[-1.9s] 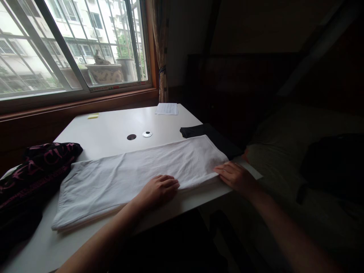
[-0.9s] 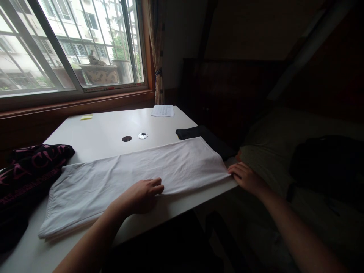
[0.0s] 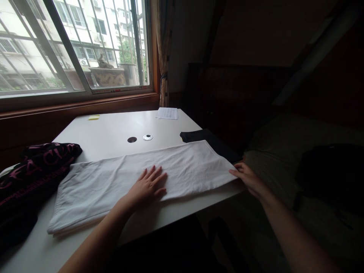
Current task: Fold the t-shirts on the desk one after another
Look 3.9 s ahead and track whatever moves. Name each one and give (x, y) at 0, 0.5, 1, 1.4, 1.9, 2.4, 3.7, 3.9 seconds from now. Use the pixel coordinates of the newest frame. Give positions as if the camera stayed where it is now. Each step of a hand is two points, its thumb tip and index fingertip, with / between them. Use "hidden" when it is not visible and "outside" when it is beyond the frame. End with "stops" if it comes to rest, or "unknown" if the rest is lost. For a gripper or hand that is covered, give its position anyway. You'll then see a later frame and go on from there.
white t-shirt: (147, 176) (154, 176) (155, 181) stops
left hand: (164, 191)/(166, 174) (112, 169)/(110, 161) (98, 182)/(90, 173) (114, 170)/(112, 161) (111, 170)/(107, 161) (104, 169)/(101, 162) unknown
right hand: (229, 169)/(233, 168) (228, 173)/(232, 171) (232, 174)/(232, 173) (209, 161)/(206, 154) (186, 153)/(183, 146) (200, 144)/(200, 140) stops

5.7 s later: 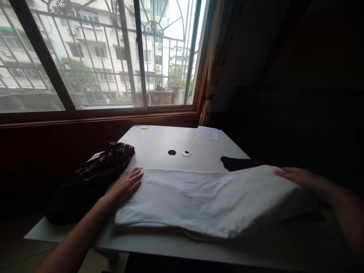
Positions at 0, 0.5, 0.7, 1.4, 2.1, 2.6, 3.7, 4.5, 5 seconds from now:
white t-shirt: (202, 200) (172, 197) (170, 200) (178, 195) (179, 189) (177, 192) (180, 191) (181, 194) (182, 194)
left hand: (140, 182)/(143, 174) (136, 179)/(140, 173) (137, 180)/(140, 173) (146, 179)/(148, 172) (163, 206)/(176, 205) (175, 237)/(183, 219) (165, 213)/(168, 215) (169, 172)/(165, 161) (171, 172)/(162, 159)
right hand: (273, 166)/(270, 169) (182, 152)/(177, 140) (184, 167)/(180, 161) (203, 182)/(200, 174) (213, 225)/(206, 217) (218, 221)/(213, 221) (238, 218)/(237, 223) stops

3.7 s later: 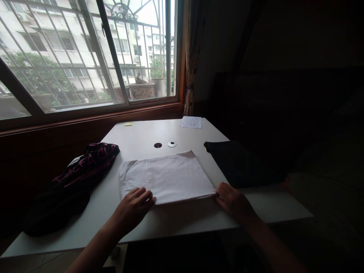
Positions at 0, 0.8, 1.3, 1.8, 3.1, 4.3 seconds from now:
white t-shirt: (165, 179) (167, 182) (167, 181) (166, 181) (156, 178) (156, 182)
left hand: (151, 202)/(155, 203) (155, 164)/(151, 154) (156, 163)/(147, 153) (156, 159)/(145, 148) (136, 161)/(131, 155) (132, 166)/(126, 158)
right hand: (218, 193)/(217, 197) (217, 194)/(215, 196) (218, 195)/(215, 197) (217, 195)/(215, 197) (188, 193)/(185, 196) (168, 208)/(161, 202)

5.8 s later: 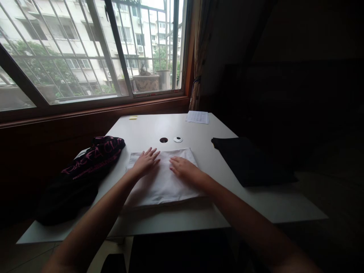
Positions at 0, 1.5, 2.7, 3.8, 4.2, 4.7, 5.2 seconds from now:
white t-shirt: (164, 178) (164, 178) (164, 178) (164, 178) (164, 178) (164, 178) (168, 171)
left hand: (159, 160)/(160, 153) (177, 191)/(182, 177) (137, 206)/(137, 186) (166, 156)/(163, 149) (144, 156)/(143, 149) (129, 161)/(129, 154) (127, 158)/(126, 154)
right hand: (170, 168)/(168, 162) (193, 202)/(185, 183) (187, 157)/(186, 150) (190, 155)/(189, 149) (189, 157)/(187, 152) (183, 162)/(182, 155) (190, 160)/(191, 151)

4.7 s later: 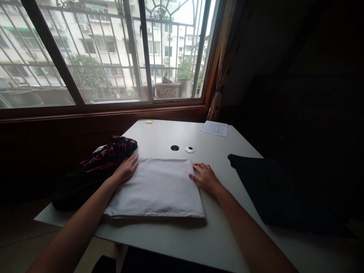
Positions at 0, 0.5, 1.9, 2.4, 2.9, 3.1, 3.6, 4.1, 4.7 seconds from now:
white t-shirt: (159, 187) (168, 186) (170, 186) (169, 186) stops
left hand: (137, 164)/(138, 157) (136, 160)/(136, 156) (138, 167)/(137, 169) (136, 167)/(136, 168) (146, 171)/(149, 163) (144, 169)/(146, 161) (171, 172)/(174, 164) (162, 159)/(162, 153) (162, 160)/(162, 153)
right hand: (191, 175)/(192, 168) (200, 174)/(202, 165) (200, 174)/(196, 167) (198, 174)/(196, 166) (169, 209)/(160, 191) (169, 221)/(156, 203) (169, 241)/(155, 214) (169, 239)/(155, 209) (178, 166)/(180, 158)

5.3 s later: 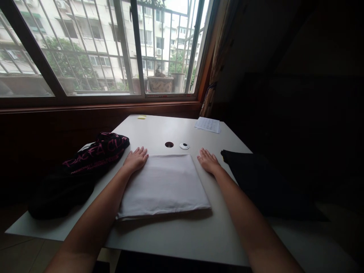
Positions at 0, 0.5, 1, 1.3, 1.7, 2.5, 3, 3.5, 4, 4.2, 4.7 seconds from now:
white t-shirt: (163, 185) (163, 185) (163, 185) (163, 185) (163, 185) (161, 194) (160, 195) (161, 193) (166, 194) (170, 190) (184, 189)
left hand: (148, 155)/(148, 150) (148, 155)/(148, 150) (149, 155)/(149, 148) (175, 194)/(179, 180) (151, 221)/(164, 205) (117, 219)/(121, 221) (111, 224)/(119, 223) (112, 212)/(115, 216) (125, 199)/(131, 194) (134, 207)/(141, 204) (161, 205)/(168, 200)
right hand: (198, 156)/(200, 150) (183, 187)/(180, 170) (187, 222)/(181, 193) (189, 208)/(184, 189) (193, 211)/(188, 189) (194, 219)/(192, 221) (196, 224)/(193, 226) (193, 219)/(196, 224) (203, 201)/(202, 203) (213, 184)/(210, 187) (212, 163)/(211, 165)

